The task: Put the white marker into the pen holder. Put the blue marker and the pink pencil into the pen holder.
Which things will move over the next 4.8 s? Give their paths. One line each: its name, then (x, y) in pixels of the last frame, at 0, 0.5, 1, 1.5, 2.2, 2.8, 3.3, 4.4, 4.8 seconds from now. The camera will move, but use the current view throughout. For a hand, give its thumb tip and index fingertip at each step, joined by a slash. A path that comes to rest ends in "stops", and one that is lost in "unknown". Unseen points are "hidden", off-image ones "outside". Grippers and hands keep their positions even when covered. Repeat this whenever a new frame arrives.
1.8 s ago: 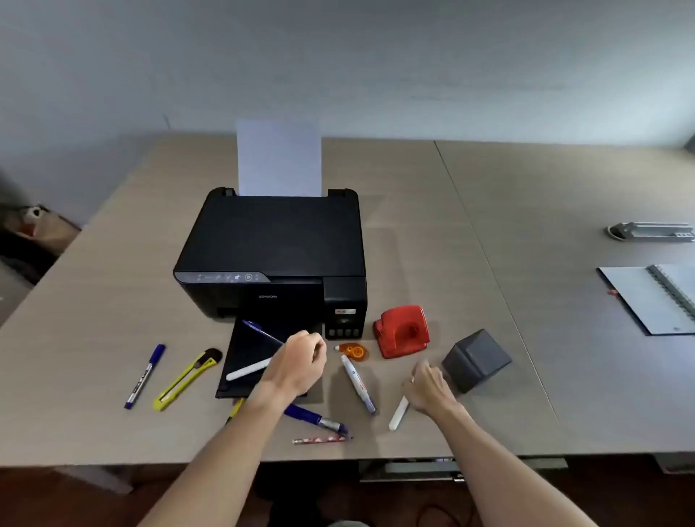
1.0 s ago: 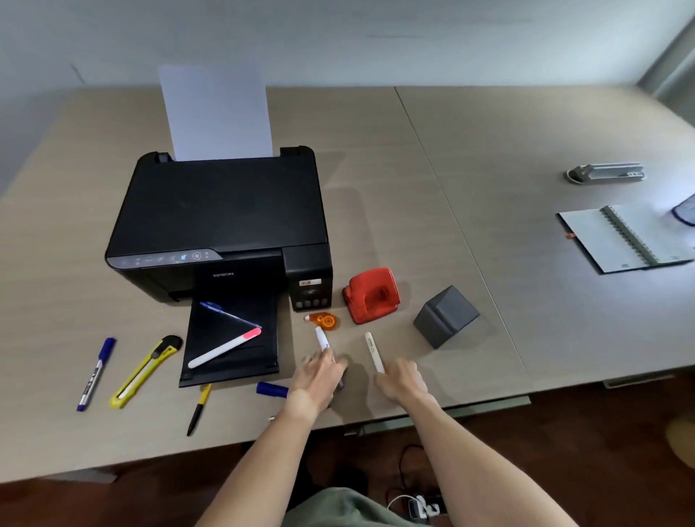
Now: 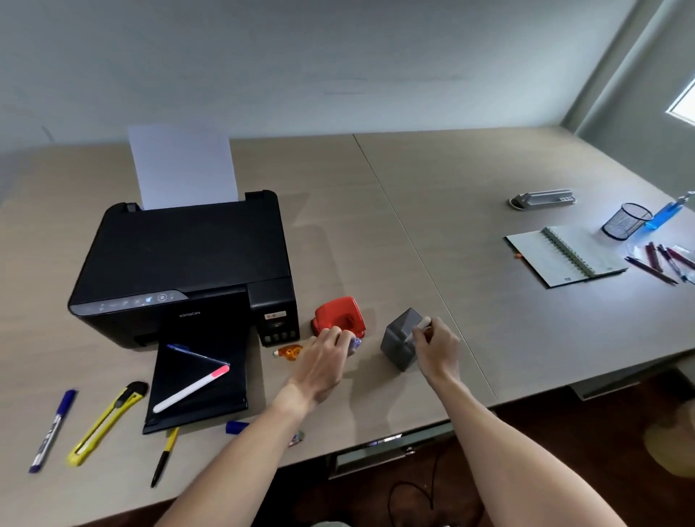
white and blue correction pen: (352, 343) (403, 308) (405, 331) (420, 339) (420, 339) (420, 339) hidden hidden hidden
thick blue marker: (244, 429) (244, 429) (244, 429) (244, 429) (279, 432) (333, 338) (379, 317) (406, 345) (406, 345)
pink patterned pencil: (295, 441) hidden hidden hidden (294, 438) (444, 339) (425, 336) hidden hidden
left hand: (351, 342)/(352, 339) (403, 299)/(403, 296) (399, 329)/(398, 321) (277, 413)/(280, 415) (261, 438)/(259, 423) (306, 341)/(307, 342) (357, 313)/(357, 305) (309, 368)/(327, 357) (191, 480)/(214, 454)
right hand: (420, 329)/(418, 336) (454, 347)/(450, 337) (446, 411)/(440, 402) (345, 426)/(336, 409) (330, 427)/(322, 416) (466, 338)/(455, 334) (443, 329)/(433, 316) (394, 377)/(384, 381) (313, 375)/(303, 363)

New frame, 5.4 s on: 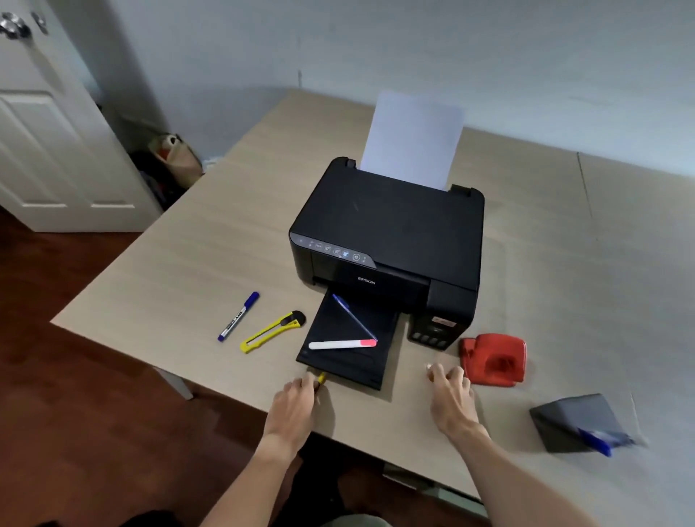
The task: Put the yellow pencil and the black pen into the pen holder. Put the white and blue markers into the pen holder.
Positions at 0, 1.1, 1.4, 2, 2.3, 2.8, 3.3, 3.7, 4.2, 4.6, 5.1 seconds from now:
orange correction tape: (437, 371) (576, 416) (553, 429) stops
yellow and black pen: (318, 381) (542, 382) (560, 393) (561, 411) stops
white marker with pink cap: (343, 344) (343, 344) (343, 344) (343, 344) (343, 344) (342, 347) (276, 328) (398, 345) (514, 377) (536, 386) (544, 404)
blue ballpoint pen: (354, 316) (354, 316) (354, 316) (354, 316) (354, 316) (354, 316) (349, 321) (431, 361) (589, 424) (605, 452) (565, 412)
left hand: (314, 392)/(313, 380) (509, 372)/(523, 368) (548, 383)/(567, 373) (433, 377)/(424, 383) (328, 355)/(329, 341) (316, 346)/(323, 339) (244, 340)/(251, 332) (362, 348)/(377, 345) (481, 357)/(502, 357) (523, 377)/(546, 368) (516, 380)/(544, 381)
right hand: (449, 396)/(434, 369) (628, 441)/(623, 417) (670, 469)/(661, 440) (530, 414)/(525, 404) (488, 410)/(486, 396) (403, 346)/(395, 338) (380, 338)/(377, 327) (468, 359)/(465, 364) (661, 444)/(655, 450) (664, 477)/(653, 463) (618, 466)/(615, 441)

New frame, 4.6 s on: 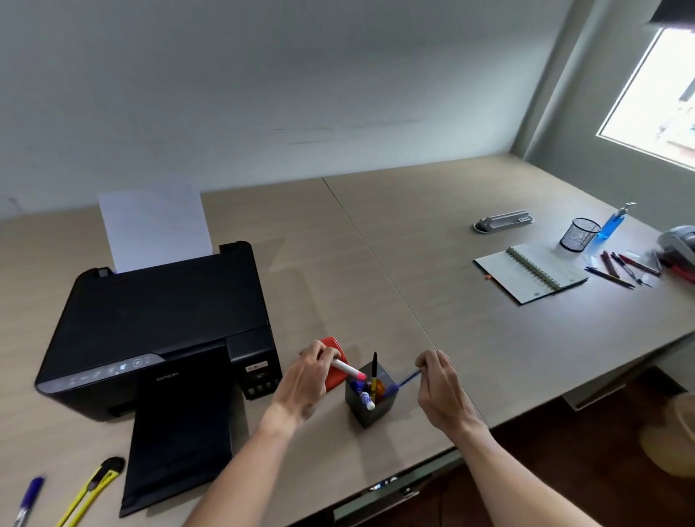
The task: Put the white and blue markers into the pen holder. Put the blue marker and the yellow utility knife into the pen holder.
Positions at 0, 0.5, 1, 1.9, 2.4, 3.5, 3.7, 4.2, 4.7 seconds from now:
white marker with pink cap: (344, 367) (357, 376) stops
blue ballpoint pen: (403, 381) (375, 371) (375, 371) (375, 371) (375, 371) (375, 371) (375, 371) hidden hidden
white marker with blue cap: (27, 505) (27, 505) (27, 505) (27, 505) (24, 500) (343, 358) (356, 364) hidden hidden
yellow utility knife: (89, 493) (89, 493) (89, 493) (70, 516) (73, 486) (403, 355) (406, 376) (378, 375) (378, 375)
left hand: (327, 369)/(338, 351) (325, 375)/(343, 361) (165, 449)/(171, 453) outside (8, 523)/outside (335, 349)/(338, 348) (360, 358)/(358, 360) (334, 343)/(334, 349) (314, 359)/(327, 349)
right hand: (429, 372)/(418, 369) (408, 386)/(399, 370) (284, 467)/(282, 464) (93, 485)/(70, 482) (101, 466)/(87, 460) (427, 362)/(415, 351) (425, 379)/(412, 372) (387, 382)/(391, 358) (358, 417)/(386, 370)

